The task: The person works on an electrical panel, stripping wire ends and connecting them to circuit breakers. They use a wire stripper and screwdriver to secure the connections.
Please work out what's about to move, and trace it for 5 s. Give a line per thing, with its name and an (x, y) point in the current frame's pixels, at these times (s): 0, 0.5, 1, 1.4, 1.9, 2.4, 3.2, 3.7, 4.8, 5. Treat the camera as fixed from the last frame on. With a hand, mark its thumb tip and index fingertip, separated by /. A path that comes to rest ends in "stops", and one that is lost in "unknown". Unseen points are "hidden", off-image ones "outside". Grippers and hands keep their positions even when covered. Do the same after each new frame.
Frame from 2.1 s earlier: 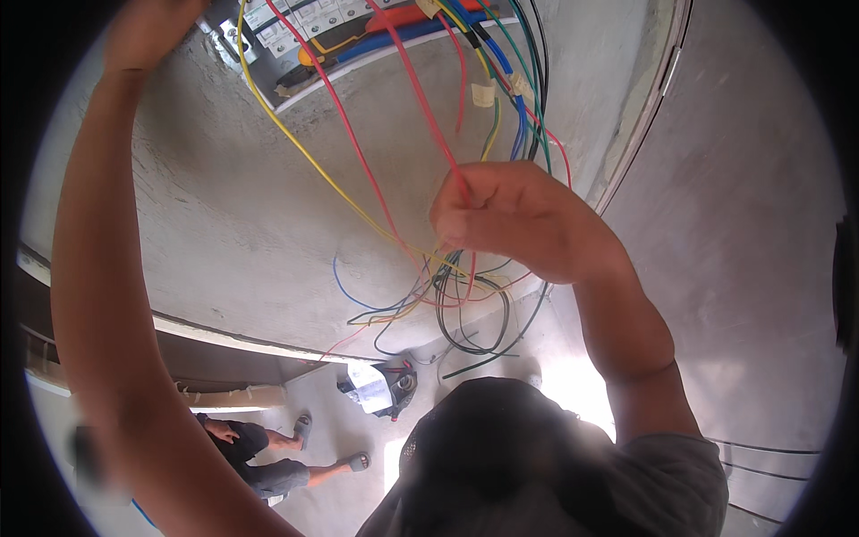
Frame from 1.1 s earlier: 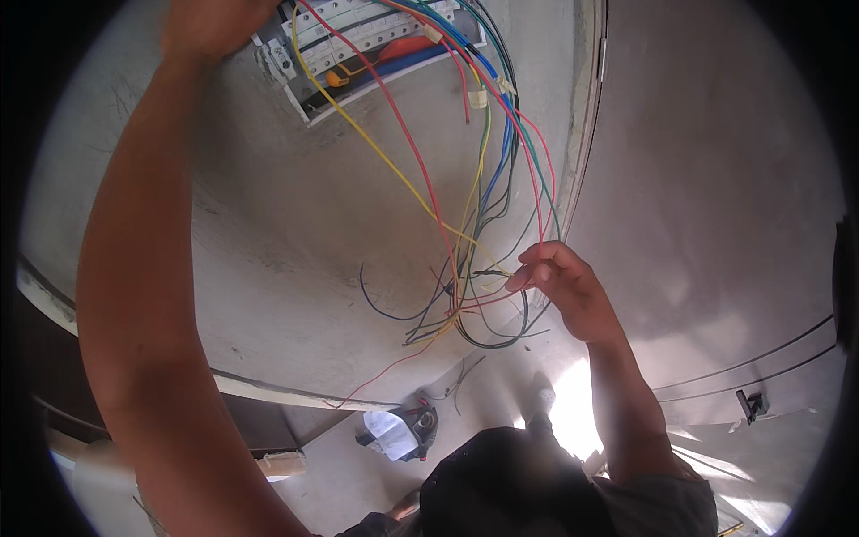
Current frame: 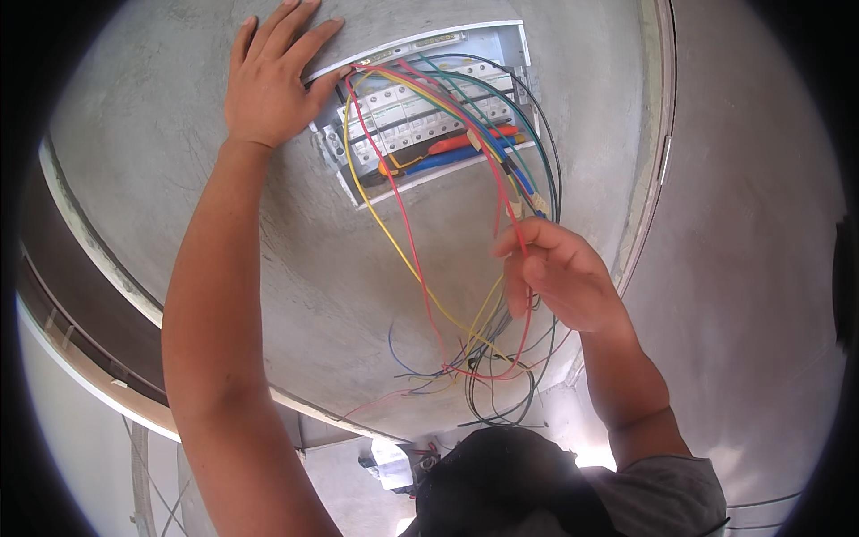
long red wire: (522, 244) (604, 152) (532, 240) (500, 154) (502, 195) (394, 242) (535, 172) hidden (365, 275) (353, 271)
long yellow wire: (400, 252) (400, 252) (400, 252) (400, 252) (400, 252) (400, 252) (400, 252) (473, 248) (541, 210) (555, 201)
left hand: (328, 76)/(329, 26) (321, 82)/(332, 25) (339, 81)/(333, 24) (341, 80)/(335, 23) (345, 70)/(339, 20) (353, 66)/(344, 14) (352, 67)/(347, 16) (404, 143)/(393, 131) (347, 101)/(338, 104) (327, 97)/(322, 106)
right hand: (523, 251)/(494, 249) (612, 160)/(577, 189) (528, 254)/(518, 265) (505, 160)/(484, 164) (508, 202)/(493, 200) (389, 234)/(375, 212) (547, 144)/(556, 103) (432, 125)/(432, 114) (506, 202)/(484, 233) (552, 202)/(551, 212)

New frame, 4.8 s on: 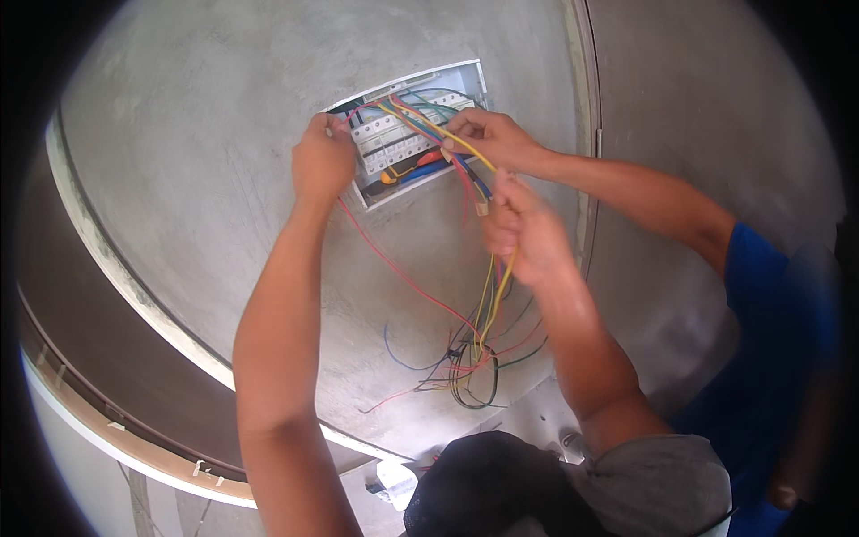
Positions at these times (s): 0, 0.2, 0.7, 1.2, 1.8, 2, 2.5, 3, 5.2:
long red wire: (383, 255) (372, 254) (359, 253) (402, 218) (380, 148) (387, 121) (375, 100) (371, 103) hidden
long yellow wire: (507, 188) (516, 186) (483, 168) stops
left hand: (356, 126)/(346, 129) (338, 124)/(331, 132) (338, 143)/(336, 159) (339, 119)/(338, 132) (361, 119)/(363, 136) (373, 104)/(372, 123) (339, 104)/(325, 87) (333, 108)/(334, 86) (345, 93)/(340, 80)
right hand: (484, 184)/(471, 208) (514, 185)/(515, 194) (343, 124)/(351, 124) (365, 130)/(363, 107) (381, 161)/(370, 144) (391, 133)/(381, 117) (384, 105)/(376, 105) (378, 105)/(385, 107) (385, 96)/(396, 100)

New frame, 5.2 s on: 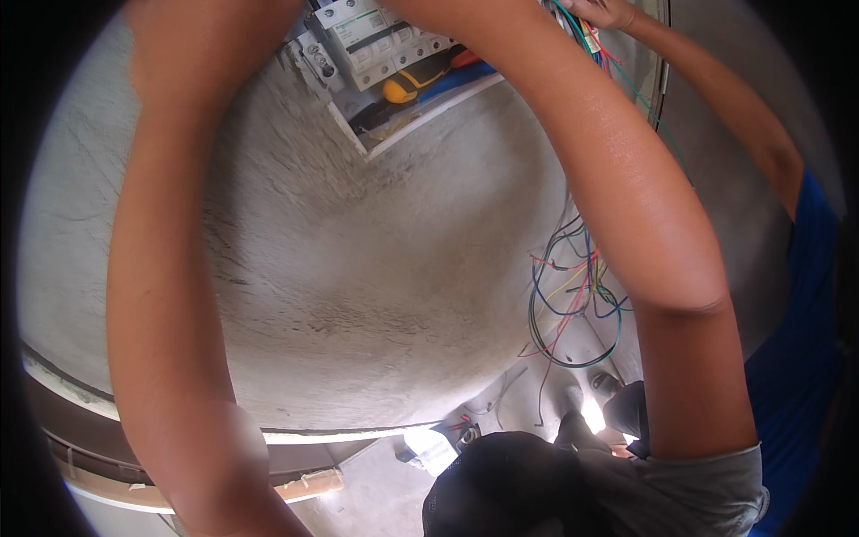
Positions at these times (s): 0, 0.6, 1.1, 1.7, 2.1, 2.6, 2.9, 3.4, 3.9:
right hand: outside outside outside outside outside outside/(382, 9) (380, 4)/(384, 12) outside outside

